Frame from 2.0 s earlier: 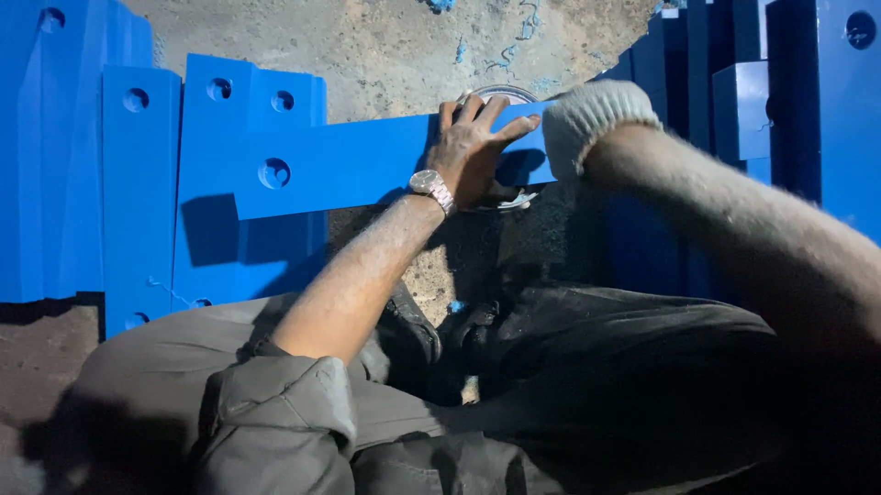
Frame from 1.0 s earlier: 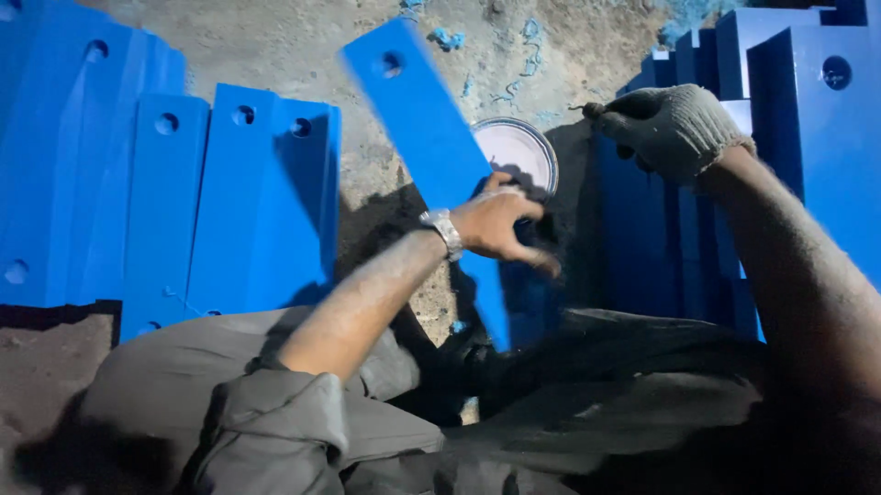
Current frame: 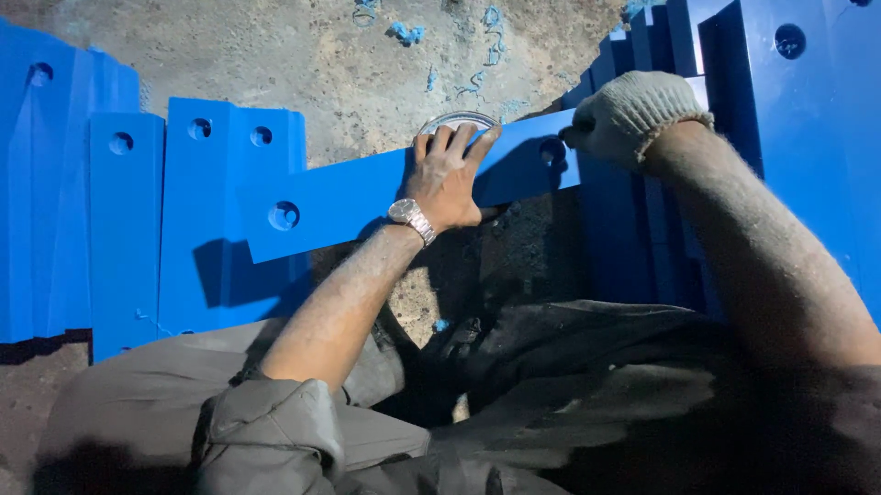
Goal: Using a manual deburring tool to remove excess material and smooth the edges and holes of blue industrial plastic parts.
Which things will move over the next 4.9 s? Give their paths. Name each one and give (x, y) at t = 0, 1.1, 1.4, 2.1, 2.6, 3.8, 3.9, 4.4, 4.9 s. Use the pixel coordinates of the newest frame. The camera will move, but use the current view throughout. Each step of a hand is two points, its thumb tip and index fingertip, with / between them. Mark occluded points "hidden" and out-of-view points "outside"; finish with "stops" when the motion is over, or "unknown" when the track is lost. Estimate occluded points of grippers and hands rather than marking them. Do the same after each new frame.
blue plastic plate with two holes: (416, 186) (426, 193) (432, 194) (468, 191) (710, 193) outside outside outside outside
dark-handled deburring tool: (574, 135) (583, 135) (586, 135) (667, 151) outside outside outside outside outside
left hand: (472, 211)/(495, 130) (498, 200)/(520, 126) (514, 214)/(518, 133) (476, 232)/(508, 138) (603, 226)/(655, 121) (678, 178)/(733, 62) (685, 170)/(738, 57) (760, 82)/outside (768, 39)/outside
right hand: (575, 139)/(588, 125) (579, 159)/(592, 155) (589, 128)/(624, 136) (663, 182)/(682, 166) (851, 191)/(862, 196) outside outside outside outside

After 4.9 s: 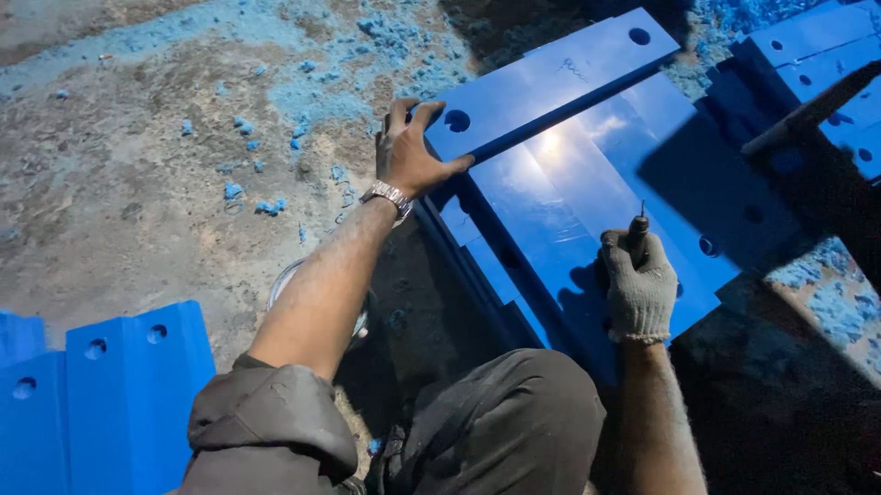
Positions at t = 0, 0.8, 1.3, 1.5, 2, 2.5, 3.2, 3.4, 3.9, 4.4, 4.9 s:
blue plastic plate with two holes: (551, 80) hidden hidden hidden (457, 144) stops
blue plastic plate with two holes: (106, 429) (106, 429) (118, 454) (172, 420) (214, 364) (239, 340) (242, 337) (242, 339) (252, 340) (247, 341) (254, 333)
dark-handled deburring tool: (637, 235) (423, 233) (407, 255) (408, 242) (406, 214) (405, 245) (391, 252) (406, 255) (403, 252) (401, 248) (381, 222)
left hand: (467, 165)/(438, 104) (246, 343)/(207, 349) (208, 382)/(121, 402) (240, 369)/(160, 376) (322, 353)/(295, 268) (372, 324)/(339, 255) (356, 305)/(350, 247) (357, 312)/(350, 250) (357, 286)/(355, 248) (346, 292)/(355, 245) (379, 328)/(384, 274)
right hand: (612, 242)/(610, 241) (444, 227)/(443, 230) (412, 272)/(409, 259) (414, 258)/(414, 243) (401, 230)/(416, 215) (405, 250)/(396, 241) (396, 255)/(407, 242) (413, 259)/(425, 249) (398, 300)/(413, 295) (398, 249)/(411, 241) (382, 227)/(396, 219)

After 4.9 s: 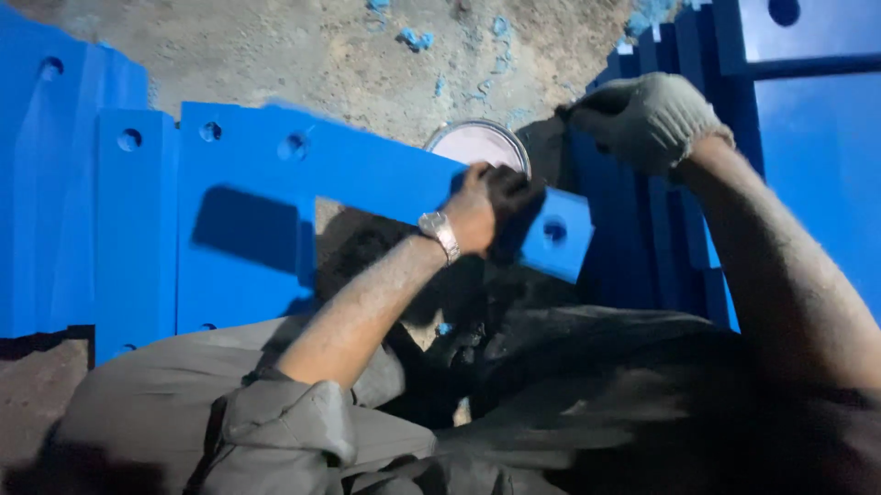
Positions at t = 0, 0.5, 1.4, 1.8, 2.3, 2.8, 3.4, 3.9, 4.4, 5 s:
blue plastic plate with two holes: (420, 187) (457, 207) (421, 192) (417, 190) (423, 195) (427, 192) (445, 185) (484, 171) (774, 192) outside
dark-handled deburring tool: (575, 111) (595, 116) (582, 148) (579, 175) (582, 175) (585, 174) (651, 118) (880, 131) outside outside
left hand: (501, 230)/(535, 174) (493, 218)/(487, 133) (475, 212)/(484, 130) (478, 212)/(484, 130) (476, 181)/(494, 131) (467, 203)/(494, 131) (438, 231)/(436, 137) (479, 232)/(474, 134) (769, 252)/(788, 138) (759, 184)/(768, 98)
right hand: (578, 118)/(590, 114) (592, 126)/(592, 112) (583, 146)/(588, 143) (587, 178)/(605, 192) (558, 157)/(573, 160) (588, 168)/(598, 161) (633, 152)/(661, 155) (826, 146)/(816, 144) outside outside

